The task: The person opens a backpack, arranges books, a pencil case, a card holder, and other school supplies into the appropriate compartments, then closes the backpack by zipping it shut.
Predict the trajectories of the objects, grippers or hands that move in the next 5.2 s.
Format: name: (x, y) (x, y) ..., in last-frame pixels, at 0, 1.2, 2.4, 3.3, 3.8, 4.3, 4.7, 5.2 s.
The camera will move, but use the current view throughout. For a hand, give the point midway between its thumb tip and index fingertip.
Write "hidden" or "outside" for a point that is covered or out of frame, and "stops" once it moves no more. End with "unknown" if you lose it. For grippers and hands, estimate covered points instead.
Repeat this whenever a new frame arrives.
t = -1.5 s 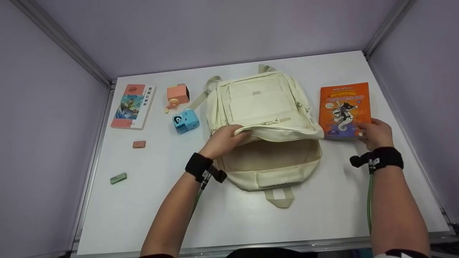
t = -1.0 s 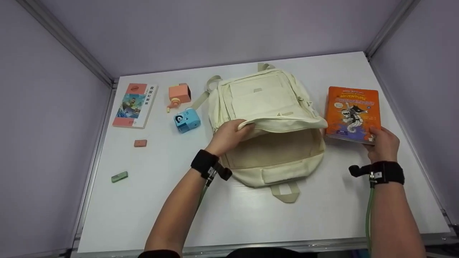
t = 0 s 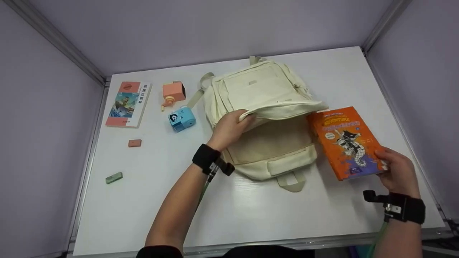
cream backpack: (263, 120) (265, 122) (265, 123) (263, 126) stops
left hand: (255, 117) (261, 123) (261, 123) (254, 130) (248, 122) (235, 113) (157, 116) (142, 125)

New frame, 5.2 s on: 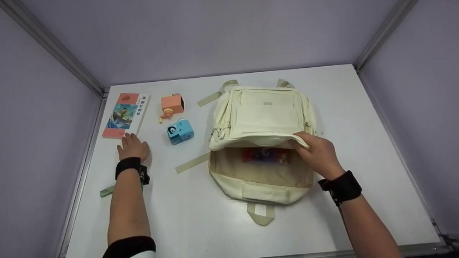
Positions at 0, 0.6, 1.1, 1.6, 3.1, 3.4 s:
pink and white illustrated book: (126, 115) (138, 121) (142, 124) (148, 129) (146, 127) (138, 125)
left hand: (140, 137) (159, 139) (154, 136) (160, 146) (132, 133) (122, 131)

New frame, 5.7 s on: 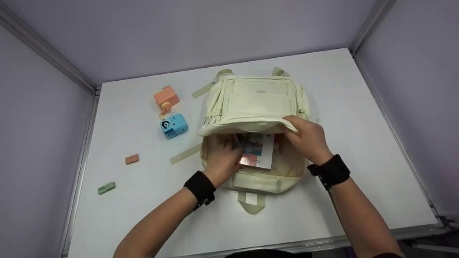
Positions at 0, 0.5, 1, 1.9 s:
pink and white illustrated book: (257, 147) (263, 143) (265, 141) hidden
left hand: (246, 152) (253, 144) (257, 138) (235, 155)
right hand: (280, 124) (279, 124) (279, 127) (276, 156)

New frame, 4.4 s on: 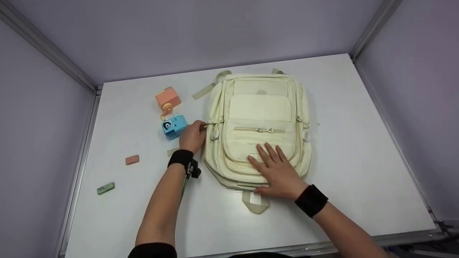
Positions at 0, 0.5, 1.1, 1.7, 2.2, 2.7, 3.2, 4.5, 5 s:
left hand: (207, 126) (208, 128) (207, 128) (205, 132) (204, 139) (204, 143) (205, 143) (204, 160) (205, 163)
right hand: (252, 172) (227, 144) (213, 139) (213, 139) (214, 139) (213, 139) (213, 146) (213, 150) (212, 150)

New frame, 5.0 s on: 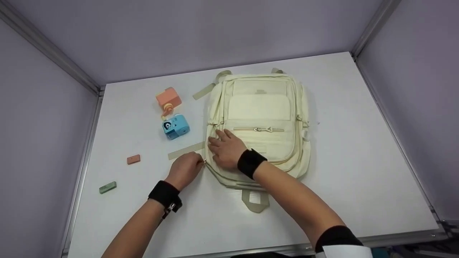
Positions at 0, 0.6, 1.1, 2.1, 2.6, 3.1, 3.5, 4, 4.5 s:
left hand: (204, 162) (203, 162) (204, 162) (207, 164) (217, 174) (217, 173) (219, 176) (226, 177) (227, 175)
right hand: (212, 150) (229, 168) (229, 162) (231, 154) (232, 159) (230, 167) (232, 167) (232, 168) (250, 170)

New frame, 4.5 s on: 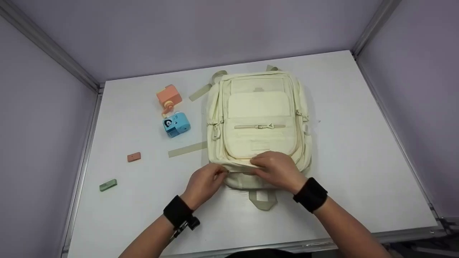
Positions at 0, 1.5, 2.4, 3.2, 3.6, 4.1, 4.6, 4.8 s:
left hand: (228, 172) (240, 175) (237, 179) (236, 166) (235, 167) (235, 165) (235, 156) (235, 156)
right hand: (251, 166) (258, 165) (234, 179) (242, 182) (247, 180) (256, 175) (258, 167) (265, 166)

